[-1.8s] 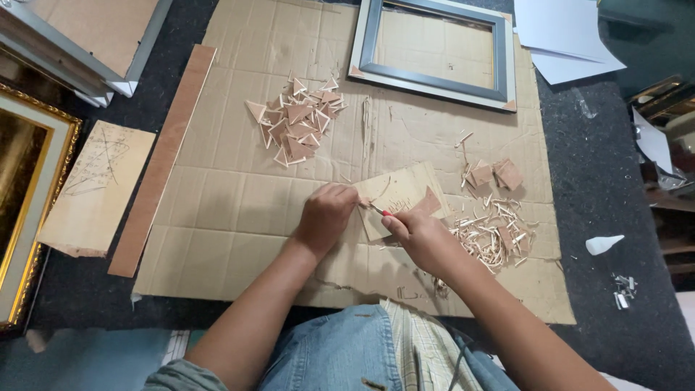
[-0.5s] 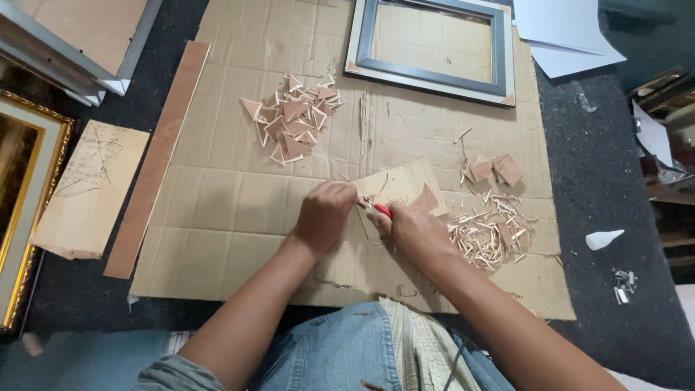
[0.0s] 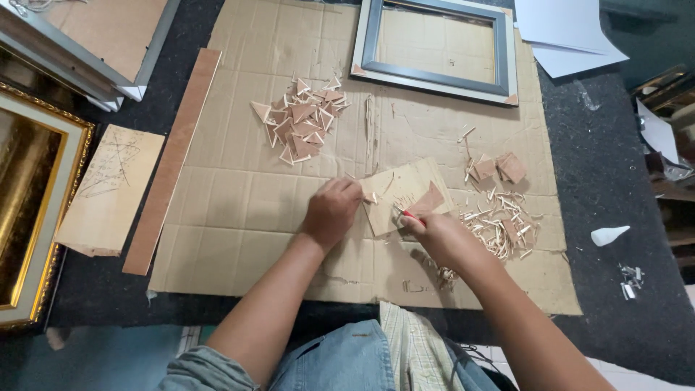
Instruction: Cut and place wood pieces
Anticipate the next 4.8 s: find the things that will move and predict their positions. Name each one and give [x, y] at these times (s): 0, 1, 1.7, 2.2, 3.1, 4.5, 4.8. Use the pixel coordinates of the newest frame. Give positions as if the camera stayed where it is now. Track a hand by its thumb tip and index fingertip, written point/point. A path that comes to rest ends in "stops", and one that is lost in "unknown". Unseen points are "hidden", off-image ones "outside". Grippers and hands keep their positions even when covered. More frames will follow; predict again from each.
red utility knife: [408, 215] [489, 228] [488, 219] [461, 228] [453, 239] [427, 218] [407, 226]
brown triangular plywood piece: [368, 198] [452, 241] [357, 212] [318, 147] hidden hidden hidden
brown triangular plywood piece: [424, 204] [424, 204] [424, 204] [424, 204] [424, 204] [373, 206] [374, 208]
left hand: [358, 195]/[357, 199] [438, 250]/[426, 251] [348, 233]/[337, 235] [307, 174]/[302, 169] [234, 200]/[261, 206] [374, 204]/[371, 219] [371, 207]/[372, 220]
right hand: [398, 219]/[409, 235] [467, 242]/[484, 255] [473, 226]/[479, 241] [444, 231]/[435, 243] [435, 240]/[428, 247] [428, 227]/[420, 226] [407, 231]/[409, 238]

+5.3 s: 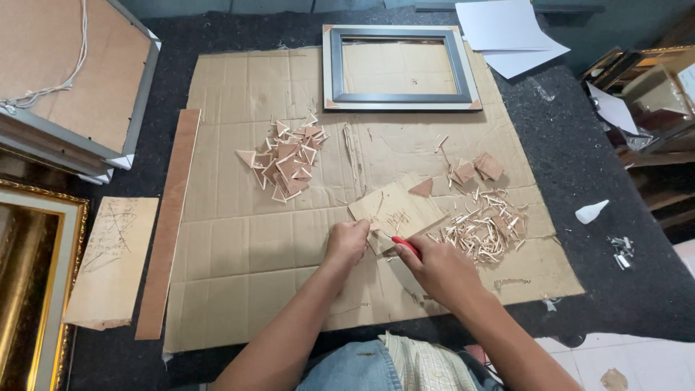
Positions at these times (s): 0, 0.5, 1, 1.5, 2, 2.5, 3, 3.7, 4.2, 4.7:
red utility knife: [400, 241] [398, 238] [392, 239] [389, 226] [413, 218] [434, 218] [412, 222] [392, 245] stops
brown triangular plywood piece: [374, 226] [373, 227] [372, 229] [372, 227] [384, 239] [373, 227] [381, 230] [366, 232] stops
left hand: [367, 227]/[370, 238] [365, 226]/[367, 238] [362, 226]/[364, 235] [362, 225]/[364, 232] [380, 230]/[375, 247] [378, 219]/[369, 225] [388, 223]/[385, 233] [363, 226]/[369, 235] stops
right hand: [399, 247]/[402, 248] [400, 247]/[405, 250] [396, 247]/[403, 254] [386, 231]/[399, 245] [396, 229]/[400, 241] [415, 218]/[412, 234] [392, 230]/[395, 245] [391, 250]/[400, 267] [393, 251]/[401, 265] [388, 248]/[395, 261]

